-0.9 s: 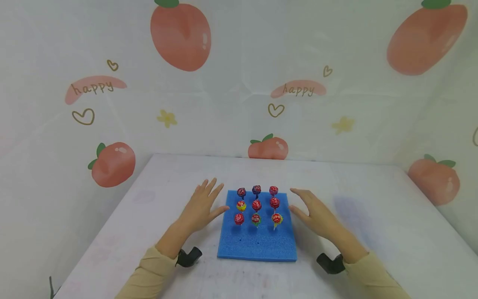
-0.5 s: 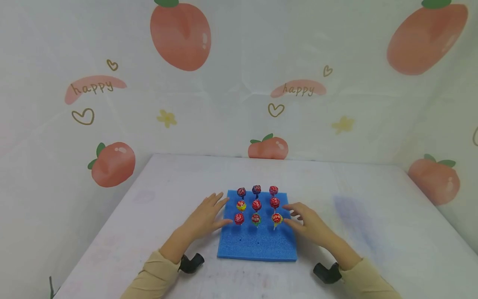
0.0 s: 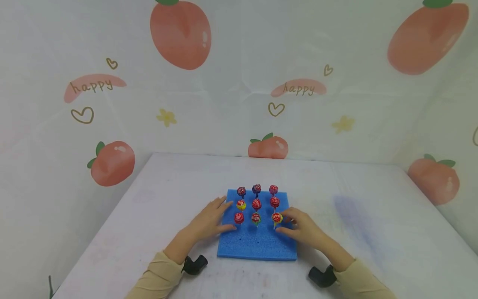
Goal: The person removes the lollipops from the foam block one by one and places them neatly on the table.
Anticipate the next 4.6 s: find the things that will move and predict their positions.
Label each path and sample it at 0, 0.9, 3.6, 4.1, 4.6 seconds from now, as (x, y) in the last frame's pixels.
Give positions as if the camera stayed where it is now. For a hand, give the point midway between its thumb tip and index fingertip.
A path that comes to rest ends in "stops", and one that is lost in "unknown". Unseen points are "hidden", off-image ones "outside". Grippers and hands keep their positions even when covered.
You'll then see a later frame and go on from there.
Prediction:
yellow and red wrapped lollipop: (277, 218) (277, 218) (277, 215) (279, 213) (283, 211)

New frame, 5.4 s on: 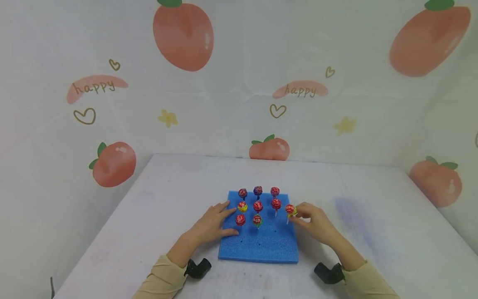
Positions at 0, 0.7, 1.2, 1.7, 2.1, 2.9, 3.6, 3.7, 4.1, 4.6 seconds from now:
yellow and red wrapped lollipop: (291, 210) (294, 206) (297, 203) (298, 201) (299, 201) (298, 201) (295, 202) stops
right hand: (288, 221) (293, 217) (295, 215) (296, 214) (296, 214) (296, 216) stops

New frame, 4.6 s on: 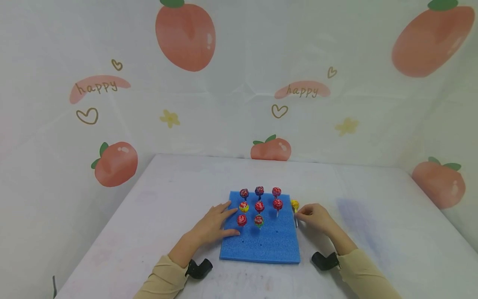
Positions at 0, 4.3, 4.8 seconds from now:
right hand: (295, 219) (278, 211) (280, 211)

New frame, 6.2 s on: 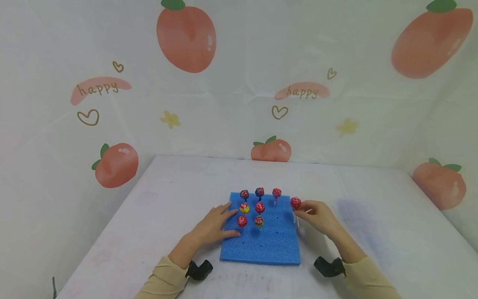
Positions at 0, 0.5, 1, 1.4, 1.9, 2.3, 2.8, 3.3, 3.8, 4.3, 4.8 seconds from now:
red wrapped lollipop: (296, 203) (300, 202) (302, 202) (304, 203) stops
right hand: (293, 213) (298, 214) (300, 214) (303, 214) (305, 214) stops

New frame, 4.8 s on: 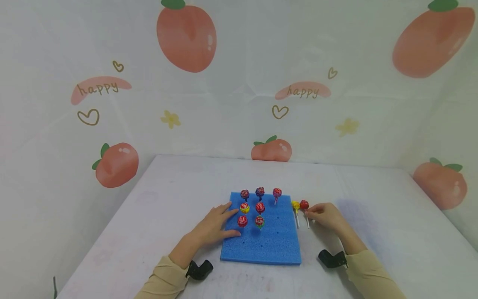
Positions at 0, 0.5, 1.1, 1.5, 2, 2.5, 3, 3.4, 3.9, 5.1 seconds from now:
pink wrapped lollipop: (277, 193) (277, 193) (277, 193) (277, 193) (277, 193) (277, 193) (276, 194) (277, 193) (280, 191) (292, 190)
right hand: (307, 217) (307, 217) (309, 209) (303, 203) (286, 202) (277, 200) (274, 201) (274, 201) (276, 198) (289, 200)

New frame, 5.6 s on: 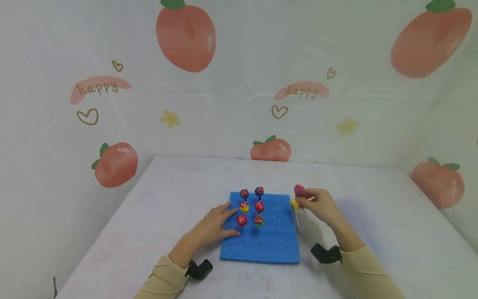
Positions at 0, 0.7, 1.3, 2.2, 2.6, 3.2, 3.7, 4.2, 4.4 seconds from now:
pink wrapped lollipop: (299, 190) (310, 191) (318, 191) (319, 196) (318, 198) (315, 202) stops
right hand: (295, 199) (306, 200) (314, 201) (319, 206) (318, 208) (316, 211) stops

